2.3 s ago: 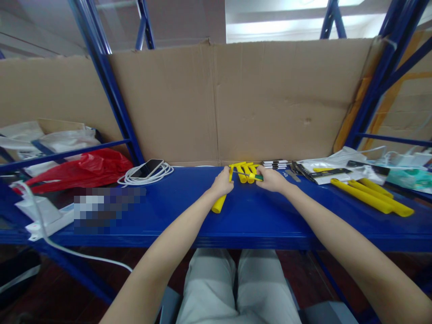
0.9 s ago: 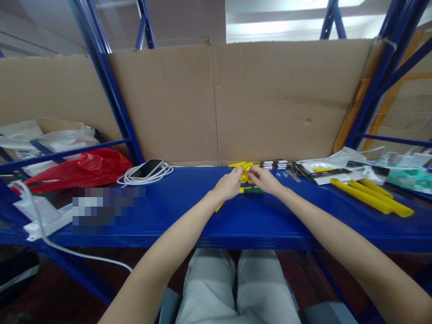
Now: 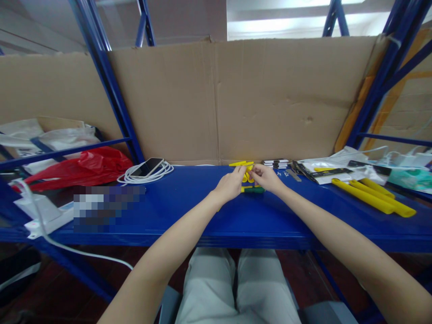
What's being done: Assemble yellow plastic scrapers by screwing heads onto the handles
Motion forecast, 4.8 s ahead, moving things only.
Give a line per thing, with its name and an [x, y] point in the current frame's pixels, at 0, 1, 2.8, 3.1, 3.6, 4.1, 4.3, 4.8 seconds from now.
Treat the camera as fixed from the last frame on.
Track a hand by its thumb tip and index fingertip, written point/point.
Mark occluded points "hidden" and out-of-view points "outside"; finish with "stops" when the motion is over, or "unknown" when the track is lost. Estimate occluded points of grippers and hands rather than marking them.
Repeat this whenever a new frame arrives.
yellow plastic scraper handle: [236, 181] [223, 189] hidden [232, 165] [222, 180] stops
metal scraper blade: hidden hidden hidden hidden [244, 171] [251, 174] [256, 169] hidden
left hand: [240, 180]/[247, 172] [231, 177]/[230, 168] unknown
right hand: [247, 172]/[252, 175] [292, 175]/[289, 179] [286, 176]/[276, 174] [283, 179]/[273, 178] [284, 179]/[277, 174] [252, 174]/[260, 179] [256, 169]/[263, 173] unknown

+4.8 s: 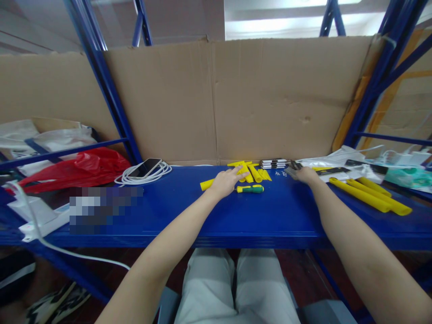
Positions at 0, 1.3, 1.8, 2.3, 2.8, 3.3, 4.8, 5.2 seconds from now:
yellow plastic scraper handle: [223, 180] [224, 181] [224, 181] [224, 181] [222, 182] [226, 180] [254, 168] [228, 163]
yellow scraper head plate: hidden [249, 171] [253, 175] [268, 160] [264, 173] stops
left hand: [232, 180]/[248, 173] [239, 179]/[248, 172] [240, 180]/[248, 175] [238, 181]/[247, 178] [235, 179]/[243, 175] [239, 177]/[249, 170] [244, 181]/[257, 172] [227, 172]/[232, 163]

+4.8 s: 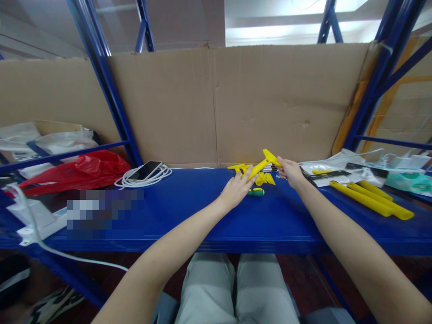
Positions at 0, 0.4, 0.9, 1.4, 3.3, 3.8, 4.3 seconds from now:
yellow plastic scraper handle: [255, 171] [229, 166] [235, 174] [234, 173] [233, 177] stops
yellow plastic scraper: [356, 196] [356, 196] [356, 196] [356, 196] [356, 195] [322, 158] [257, 176]
black and white card sleeve: [330, 176] [330, 176] [330, 176] [330, 176] [330, 176] [302, 145] [240, 162]
left hand: [244, 184]/[257, 175] [228, 175]/[232, 166] [239, 180]/[239, 178] [243, 183]/[242, 175] [230, 177]/[235, 173] [235, 174]/[235, 167] [236, 171]/[238, 169]
right hand: [276, 155]/[280, 164] [279, 156]/[280, 164] [275, 158]/[276, 166] [272, 161]/[274, 169] [333, 184]/[338, 185] [306, 156]/[313, 153] [247, 170]/[249, 168]

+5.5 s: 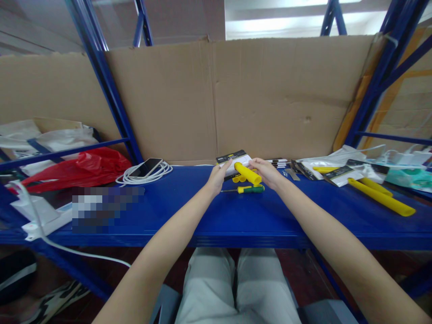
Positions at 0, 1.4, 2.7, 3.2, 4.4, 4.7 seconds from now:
green and yellow screwdriver: [246, 189] [246, 189] [246, 189] [246, 189] [251, 180] [256, 172]
yellow plastic scraper: [246, 172] [220, 177] [222, 179] [220, 179] [216, 182] [215, 182]
black and white card sleeve: [233, 162] [272, 156] [276, 161] [270, 161] [275, 160] [275, 160]
left hand: [232, 159]/[235, 159] [221, 169]/[218, 162] [222, 169]/[220, 164] [224, 169]/[223, 166] [218, 165]/[225, 169] [219, 163]/[219, 167]
right hand: [249, 161]/[249, 164] [280, 152]/[282, 151] [276, 167]/[275, 160] [271, 164]/[268, 162] [254, 183]/[254, 180] [260, 175]/[259, 172]

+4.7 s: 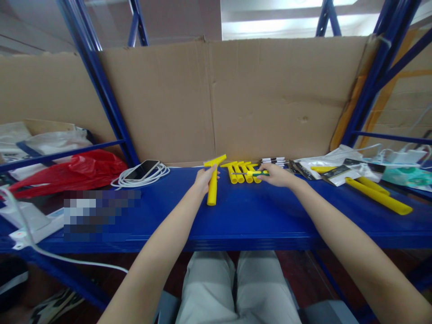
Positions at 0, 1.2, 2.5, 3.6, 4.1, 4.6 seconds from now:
yellow plastic scraper: [213, 184] [217, 192] [222, 191] stops
left hand: [217, 164]/[217, 168] [226, 178]/[227, 175] [232, 177]/[230, 173] stops

